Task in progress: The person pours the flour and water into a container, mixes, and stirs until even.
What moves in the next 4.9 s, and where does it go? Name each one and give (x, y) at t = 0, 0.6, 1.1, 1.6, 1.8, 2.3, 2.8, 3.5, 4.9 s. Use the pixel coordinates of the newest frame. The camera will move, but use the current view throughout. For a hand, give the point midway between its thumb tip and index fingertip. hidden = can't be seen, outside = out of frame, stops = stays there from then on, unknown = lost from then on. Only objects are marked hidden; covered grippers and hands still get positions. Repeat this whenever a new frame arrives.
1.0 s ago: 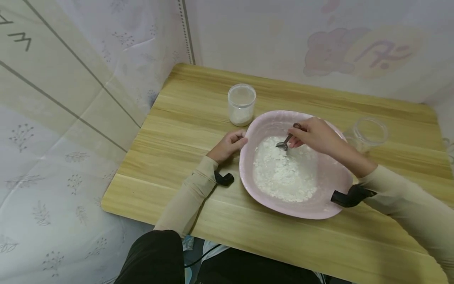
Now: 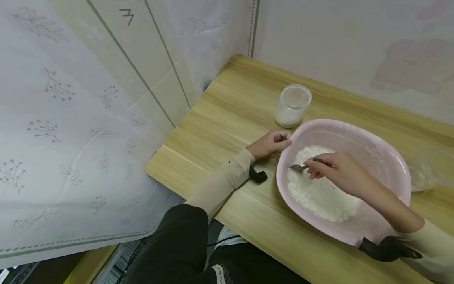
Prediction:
metal spoon: hidden (338, 192) (354, 178) (339, 164) (332, 161) (309, 165) (332, 191) (361, 170) (309, 180)

